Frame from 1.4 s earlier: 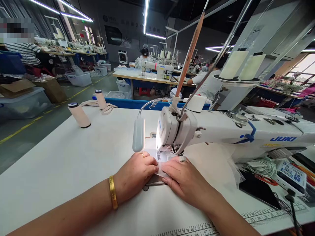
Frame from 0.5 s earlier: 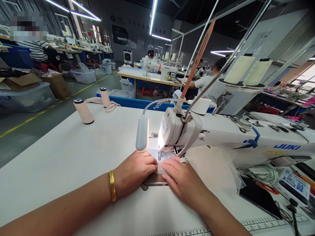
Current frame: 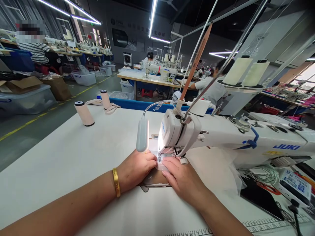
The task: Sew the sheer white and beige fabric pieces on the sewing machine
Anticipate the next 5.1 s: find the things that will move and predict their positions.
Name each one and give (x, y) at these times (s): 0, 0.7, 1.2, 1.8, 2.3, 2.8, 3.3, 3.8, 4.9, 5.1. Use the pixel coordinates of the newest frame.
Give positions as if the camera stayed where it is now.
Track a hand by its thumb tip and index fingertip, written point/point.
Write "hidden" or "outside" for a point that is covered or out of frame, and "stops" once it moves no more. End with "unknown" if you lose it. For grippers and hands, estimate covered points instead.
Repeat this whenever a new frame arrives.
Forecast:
sheer white fabric piece: (160, 163) (158, 165) (161, 174) (160, 171) (160, 170) (161, 165) (161, 160) (158, 158) (157, 175) (160, 173)
left hand: (154, 162)/(158, 167) (156, 173)/(149, 176) (158, 173)/(159, 180) (155, 164)/(155, 170) (154, 179)/(164, 186) (155, 171)/(161, 176) (155, 161)/(158, 165) (152, 165)/(152, 160) (149, 166)/(151, 172) (153, 168)/(160, 168)
right hand: (166, 170)/(162, 167) (165, 175)/(157, 168) (173, 179)/(167, 185) (174, 174)/(165, 175) (170, 178)/(161, 180) (174, 175)/(165, 177) (174, 168)/(163, 163) (173, 167)/(163, 161) (161, 177)/(163, 171) (166, 172)/(165, 177)

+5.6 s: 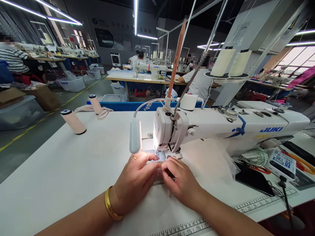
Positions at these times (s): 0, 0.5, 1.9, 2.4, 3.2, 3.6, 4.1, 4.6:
sheer white fabric piece: (159, 170) (159, 171) (159, 171) (159, 172) (159, 172) (160, 174) (160, 176) (167, 200)
left hand: (154, 167)/(161, 168) (154, 166)/(157, 174) (155, 166)/(161, 163) (153, 165)/(159, 168) (154, 165)/(158, 170) (152, 170)/(163, 167) (153, 168)/(156, 175) (159, 180)/(155, 185)
right hand: (165, 170)/(165, 176) (164, 171)/(165, 177) (165, 170)/(164, 173) (164, 170)/(163, 174) (163, 172)/(160, 171) (166, 170)/(161, 173) (168, 176)/(163, 181) (167, 172)/(170, 177)

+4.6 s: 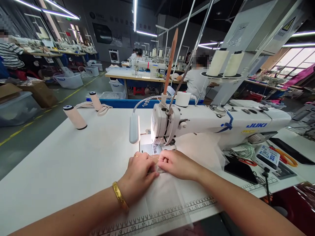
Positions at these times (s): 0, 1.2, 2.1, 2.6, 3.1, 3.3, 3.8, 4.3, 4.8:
sheer white fabric piece: (162, 187) (159, 165) (157, 161) (158, 156) (156, 162) (157, 159) (157, 159) (156, 158) (156, 156)
left hand: (155, 171)/(152, 175) (155, 170)/(155, 166) (147, 162)/(157, 161) (152, 154)/(155, 160) (151, 162)/(155, 168) (150, 160)/(154, 164) (150, 159)/(156, 164) (150, 157)/(155, 161) (151, 154)/(153, 158)
right hand: (163, 164)/(165, 168) (164, 158)/(156, 157) (160, 170)/(160, 170) (163, 157)/(158, 162) (159, 173)/(162, 171) (159, 170)/(161, 169) (160, 166)/(158, 166) (160, 164)/(156, 162) (160, 161)/(157, 157)

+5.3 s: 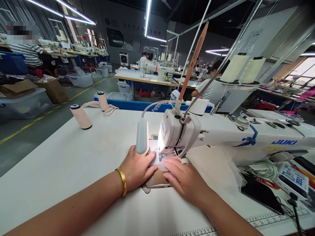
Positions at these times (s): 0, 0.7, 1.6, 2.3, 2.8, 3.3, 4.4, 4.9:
sheer white fabric piece: (159, 163) (161, 166) (159, 166) (157, 159) (159, 157) (151, 187) (96, 153) (105, 141)
left hand: (155, 164)/(153, 161) (157, 175)/(156, 178) (160, 180)/(160, 187) (158, 172)/(159, 180) (153, 161)/(155, 166) (140, 194)/(140, 198) (83, 126)/(86, 133) (92, 130)/(91, 130)
right hand: (168, 172)/(162, 165) (171, 173)/(163, 175) (170, 173)/(160, 171) (171, 167)/(162, 163) (170, 166)/(162, 158) (154, 198)/(151, 181) (111, 132)/(117, 137) (117, 125)/(121, 123)

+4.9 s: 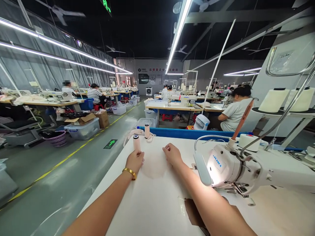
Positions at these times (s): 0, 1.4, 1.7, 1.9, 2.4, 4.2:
sheer white fabric piece: hidden (296, 212) (285, 225) (246, 235) (228, 235) outside
right hand: (162, 149)/(164, 147) outside outside outside (253, 211)/(247, 211) (231, 224)/(229, 216)

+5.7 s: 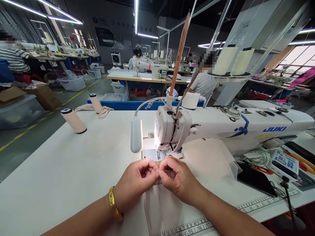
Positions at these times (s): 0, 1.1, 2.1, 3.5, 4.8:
sheer white fabric piece: (160, 195) (162, 192) (163, 180) (163, 161) (162, 167)
left hand: (164, 174)/(158, 175) (154, 168)/(155, 171) (157, 165)/(156, 172) (159, 164)/(159, 171) (155, 164)/(159, 168)
right hand: (160, 173)/(164, 176) (164, 166)/(166, 172) (170, 162)/(161, 162) (171, 155)/(170, 163) (164, 175)/(164, 171)

